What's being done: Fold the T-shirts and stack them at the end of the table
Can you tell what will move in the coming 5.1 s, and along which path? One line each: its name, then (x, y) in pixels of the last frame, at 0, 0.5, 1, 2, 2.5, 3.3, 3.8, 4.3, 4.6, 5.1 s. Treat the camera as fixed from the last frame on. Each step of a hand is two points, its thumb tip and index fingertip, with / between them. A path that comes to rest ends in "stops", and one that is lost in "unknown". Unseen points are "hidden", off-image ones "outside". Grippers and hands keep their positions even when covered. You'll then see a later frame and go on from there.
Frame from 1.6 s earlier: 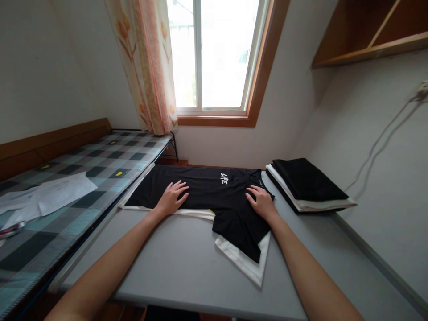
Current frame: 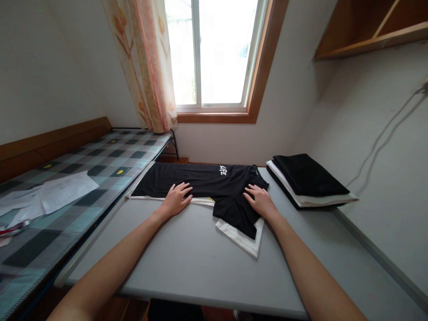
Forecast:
left hand: (192, 196)/(194, 189) (215, 208)/(224, 206) (226, 199)/(227, 200) (215, 188)/(217, 182) (220, 199)/(222, 192) (201, 201)/(206, 198) (185, 195)/(186, 197) (182, 195)/(183, 196) (180, 193)/(181, 194) (178, 193)/(181, 194)
right hand: (244, 194)/(243, 189) (245, 194)/(244, 190) (243, 191)/(241, 195) (251, 189)/(251, 184) (259, 191)/(256, 188) (232, 198)/(232, 200) (220, 203)/(216, 202) (221, 201)/(219, 203) stops

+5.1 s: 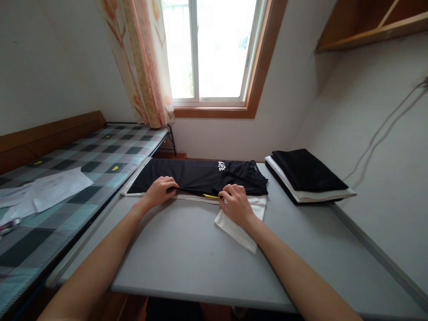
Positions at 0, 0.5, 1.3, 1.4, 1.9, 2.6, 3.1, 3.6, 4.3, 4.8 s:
left hand: (175, 189)/(178, 190) (174, 189)/(177, 190) (173, 191)/(175, 193) (172, 191)/(175, 192) (173, 191)/(174, 193) (152, 188)/(159, 186) (132, 188)/(137, 186) (124, 186)/(128, 182) (158, 187)/(164, 185) (227, 206)/(229, 203)
right hand: (221, 198)/(219, 198) (219, 197)/(222, 199) (221, 195)/(221, 196) (222, 194)/(222, 195) (220, 197)/(220, 199) (220, 197)/(220, 197) (219, 200)/(218, 200) (222, 197)/(219, 198) (251, 183)/(248, 182) (257, 185)/(256, 189)

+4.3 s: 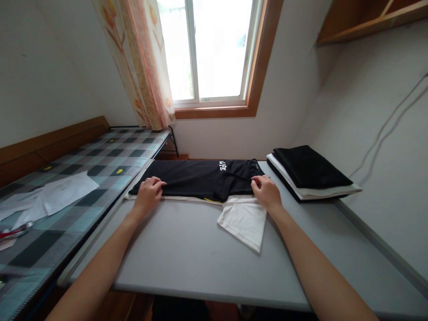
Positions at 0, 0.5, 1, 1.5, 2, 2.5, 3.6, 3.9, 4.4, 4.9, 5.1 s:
left hand: (160, 188)/(166, 186) (229, 205)/(231, 202) (224, 191)/(219, 185) (215, 185)/(221, 185) (213, 186)/(221, 186) (215, 187)/(221, 179) (229, 197)/(234, 188) (230, 199)/(234, 188) (229, 198)/(229, 194) (222, 203)/(221, 199) (220, 201)/(221, 200)
right hand: (253, 182)/(250, 181) (259, 184)/(258, 187) (258, 185)/(258, 188) (259, 184)/(259, 186) (258, 185)/(260, 188) (259, 182)/(259, 182) (263, 180)/(258, 176) (265, 179)/(259, 178) (266, 184)/(256, 179) stops

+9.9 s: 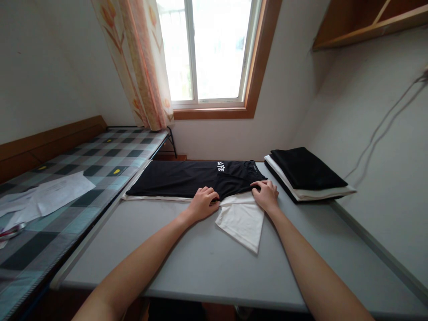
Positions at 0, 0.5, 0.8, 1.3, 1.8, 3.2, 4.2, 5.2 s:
right hand: (254, 189)/(251, 187) (255, 189)/(251, 186) (254, 189)/(251, 186) (263, 181)/(258, 176) (257, 188)/(253, 185) stops

